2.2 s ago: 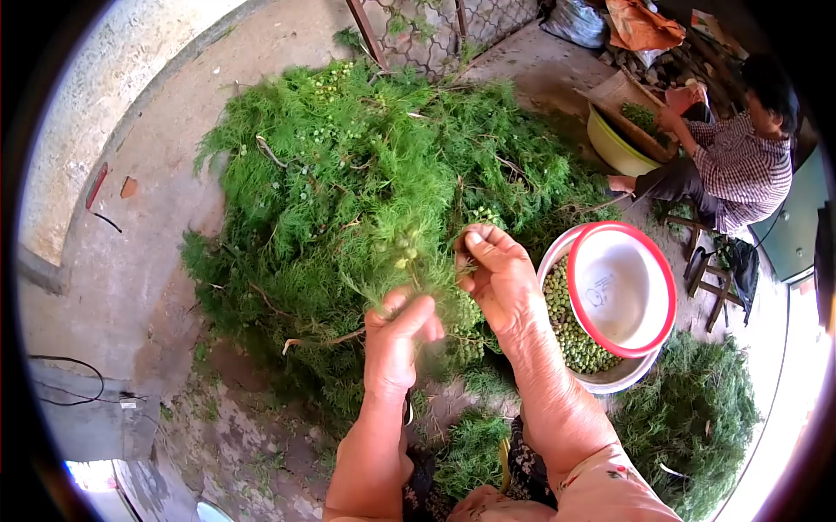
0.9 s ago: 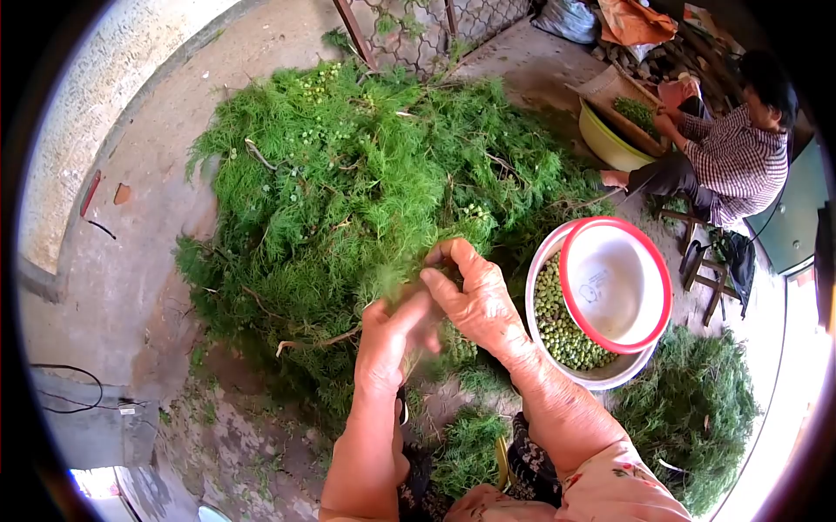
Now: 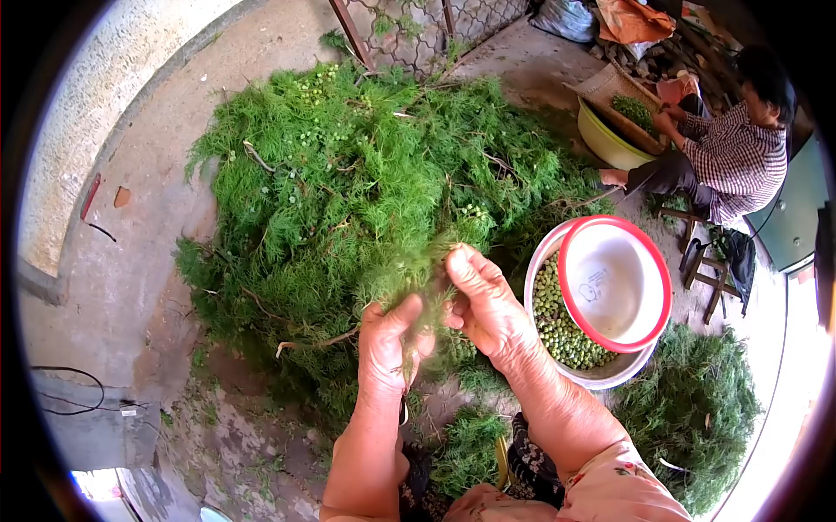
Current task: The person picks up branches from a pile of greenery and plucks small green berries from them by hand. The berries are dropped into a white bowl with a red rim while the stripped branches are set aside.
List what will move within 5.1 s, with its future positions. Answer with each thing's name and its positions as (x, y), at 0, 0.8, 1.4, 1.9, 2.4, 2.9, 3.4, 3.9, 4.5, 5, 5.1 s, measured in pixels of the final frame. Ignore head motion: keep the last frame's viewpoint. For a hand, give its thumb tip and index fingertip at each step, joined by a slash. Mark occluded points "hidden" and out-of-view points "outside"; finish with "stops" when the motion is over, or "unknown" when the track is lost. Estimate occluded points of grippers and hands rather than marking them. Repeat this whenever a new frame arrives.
feathery green cypress sprig: (413, 281) (414, 287) (414, 287) (407, 287) (422, 289) (423, 294) (418, 305) (433, 301) (428, 279) (425, 289) (425, 302)
left hand: (412, 292)/(429, 288) (414, 295)/(425, 296) (408, 296)/(402, 283) (422, 298)/(425, 290) (439, 306)/(438, 296) (421, 304)/(416, 297) (419, 311)/(408, 298) (433, 308)/(417, 310) (428, 306)/(408, 288) (363, 276)/(382, 284) (348, 279)/(369, 280)
right hand: (453, 253)/(441, 257) (431, 285)/(434, 289) (470, 248)/(460, 241) (430, 264)/(425, 264) (468, 244)/(464, 245) (497, 226)/(495, 215) (422, 312)/(411, 280) (454, 255)/(446, 260) (441, 266)/(448, 275) (463, 270)/(462, 263) (480, 264)/(476, 257)

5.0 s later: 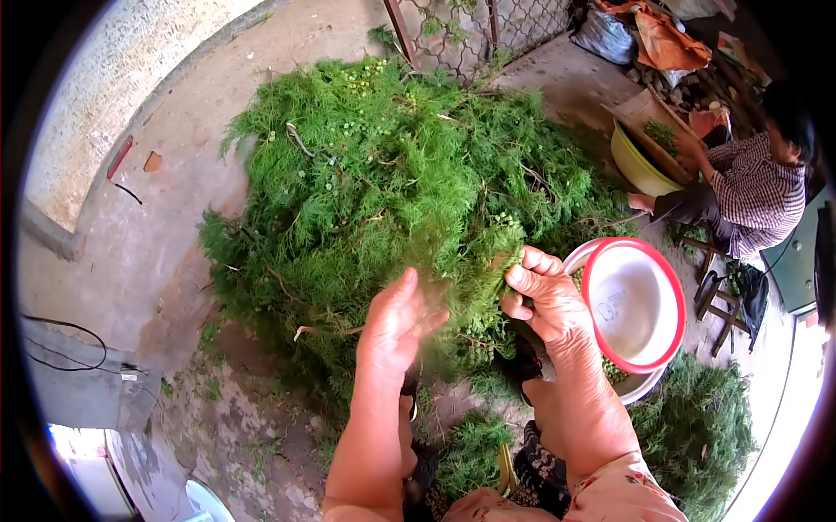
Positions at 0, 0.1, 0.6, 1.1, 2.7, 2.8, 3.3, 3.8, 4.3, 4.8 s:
feathery green cypress sprig: (473, 284) (471, 297) (456, 300) (455, 295) (442, 318) (440, 319) (450, 302) (433, 393) hidden hidden
left hand: (410, 267)/(425, 277) (398, 267)/(417, 270) (420, 284)/(421, 289) (449, 295)/(449, 287) (378, 273)/(394, 277) (372, 272)/(389, 279) (425, 283)/(435, 295) (379, 278)/(387, 273) (325, 279)/(333, 276) (288, 286)/(296, 286)
right hand: (511, 271)/(510, 264) (528, 266)/(523, 260) (555, 230)/(543, 231) (451, 303)/(459, 270) (648, 299)/(645, 298) (623, 280)/(618, 281) (457, 343)/(453, 321) (463, 410)/(454, 405) (476, 347)/(473, 340) (432, 319)/(437, 304)

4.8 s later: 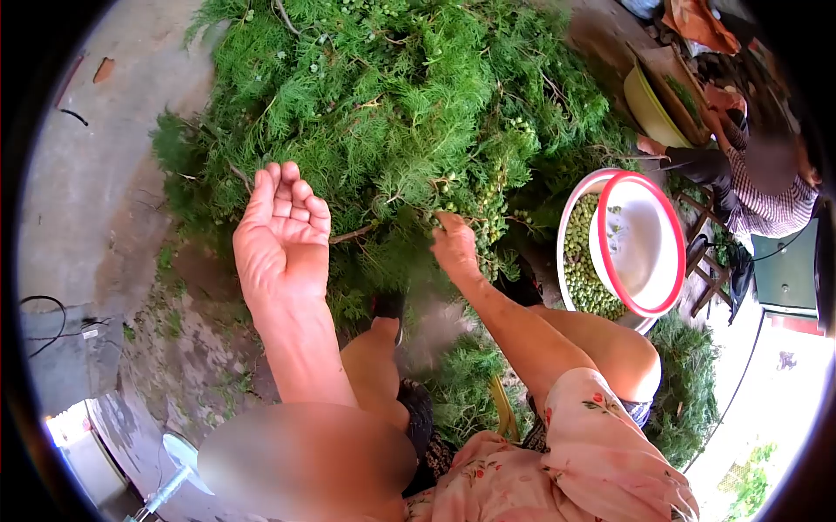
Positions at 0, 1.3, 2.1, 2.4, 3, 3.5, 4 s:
cypress branch with berry clusters and pale cut stem: (438, 209) (373, 130) (444, 204) (428, 205) (433, 216) (419, 217) (397, 214)
left hand: (262, 170)/(275, 170) (408, 183)/(383, 171) (453, 189)/(448, 171) (460, 162)/(460, 166) (436, 176)/(477, 187) (392, 171)/(445, 200) (394, 184)/(430, 166)
right hand: (436, 228)/(443, 209) (494, 191)/(502, 168) (497, 211)/(504, 218) (483, 218)/(483, 235) (497, 232)/(467, 235) (509, 215)/(486, 245) (483, 286)/(480, 314)

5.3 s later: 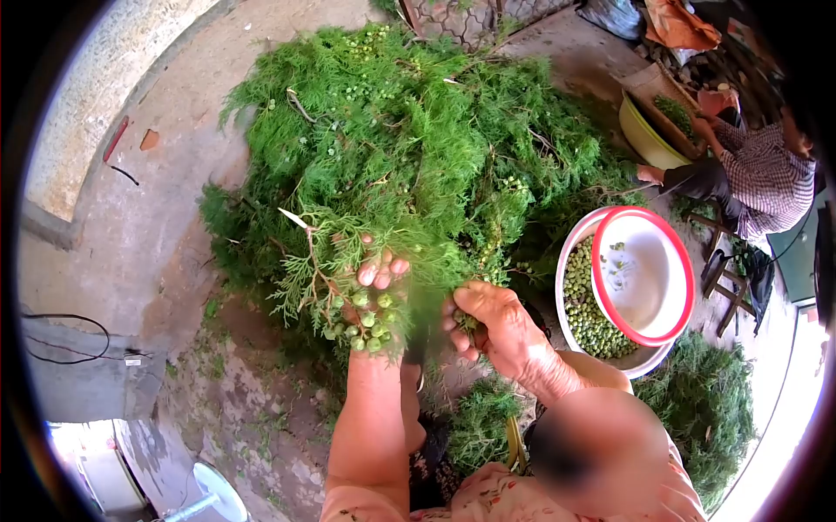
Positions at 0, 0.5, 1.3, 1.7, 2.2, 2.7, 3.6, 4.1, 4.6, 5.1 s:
cypress branch with berry clusters and pale cut stem: (355, 281) (414, 286) (430, 279) (449, 274) (487, 263) (484, 246) (478, 233) (498, 232) (515, 307) (504, 387)
left hand: (341, 249)/(360, 240) (391, 260)/(430, 253) (435, 257)/(452, 243) (456, 230)/(472, 239) (493, 267)/(494, 253) (465, 251)/(469, 256) (498, 280)/(506, 285) (510, 280)/(505, 281) (527, 355)/(515, 329) (499, 434)/(492, 417)
right hand: (459, 293)/(452, 316) (522, 254)/(513, 253) (634, 277)/(651, 272) (616, 222)/(606, 216) (502, 280)/(500, 259) (548, 250)/(544, 239) (549, 251)/(546, 234) (559, 244)/(557, 238) (541, 343)/(533, 321) (515, 426)/(500, 416)

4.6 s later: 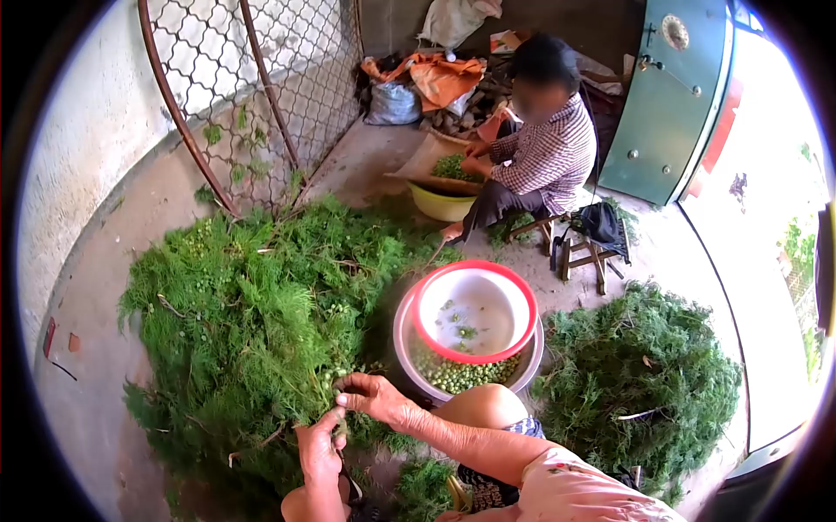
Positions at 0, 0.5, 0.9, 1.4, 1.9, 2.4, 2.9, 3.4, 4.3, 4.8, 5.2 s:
cypress branch with berry clusters and pale cut stem: (313, 385) (323, 431) (331, 456) (360, 465) (396, 463) (390, 471) (376, 475) (383, 483) (367, 471) (356, 466) (364, 466)
left hand: (338, 410)/(327, 399) (343, 463)/(337, 456) (342, 474)/(350, 480) (375, 498)/(381, 497) (411, 500)/(404, 506) (414, 500)/(409, 504) (407, 500)/(405, 508) (421, 511)/(419, 520) (409, 503)/(403, 512) (396, 491)/(403, 496) (401, 492)/(408, 496)
right hand: (338, 398)/(337, 389) (348, 453)/(341, 453) (359, 478)/(356, 480) (398, 506)/(405, 505) (417, 502)/(425, 508) (427, 509)/(425, 510) (419, 514)/(423, 518) (442, 520)/(438, 520) (466, 441)/(462, 438) (502, 320)/(499, 323) (466, 365)/(461, 370)

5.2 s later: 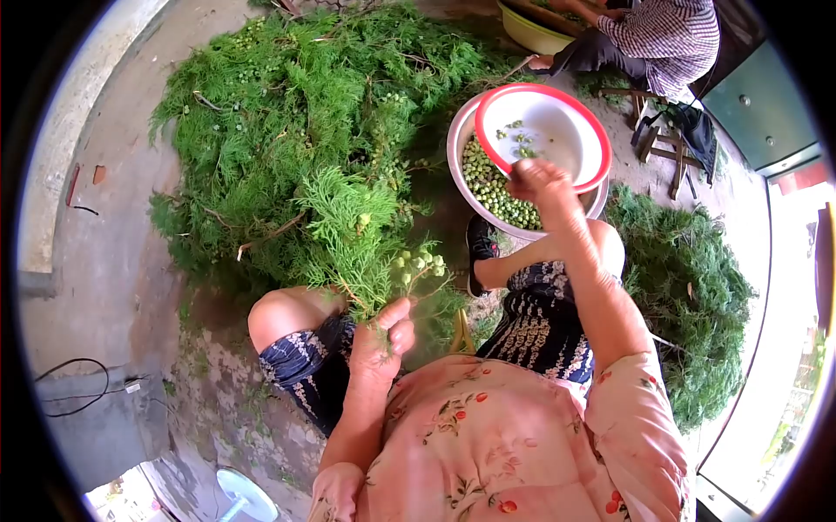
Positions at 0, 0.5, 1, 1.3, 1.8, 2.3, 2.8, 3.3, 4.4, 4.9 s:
cypress branch with berry clusters and pale cut stem: (366, 254) (391, 259) (424, 300) (416, 310) (406, 316) (409, 320) (406, 317) (400, 314) (406, 315) (406, 327)
left hand: (399, 300)/(405, 308) (408, 315)/(405, 312) (337, 270)/(367, 271) (388, 278)/(397, 282) (387, 274)/(394, 281) (387, 273)/(396, 280) (384, 272)/(395, 279) (381, 272)/(393, 281) (394, 276)/(402, 286) (384, 272)/(397, 280)
right hand: (525, 167)/(516, 172) (421, 311)/(412, 299) (425, 301)/(425, 305) (407, 306)/(408, 310) (415, 328)/(399, 311) (407, 307)/(401, 310) (409, 312)/(401, 309) (399, 309)/(396, 316) (410, 339)/(405, 328) (403, 318)/(403, 324)

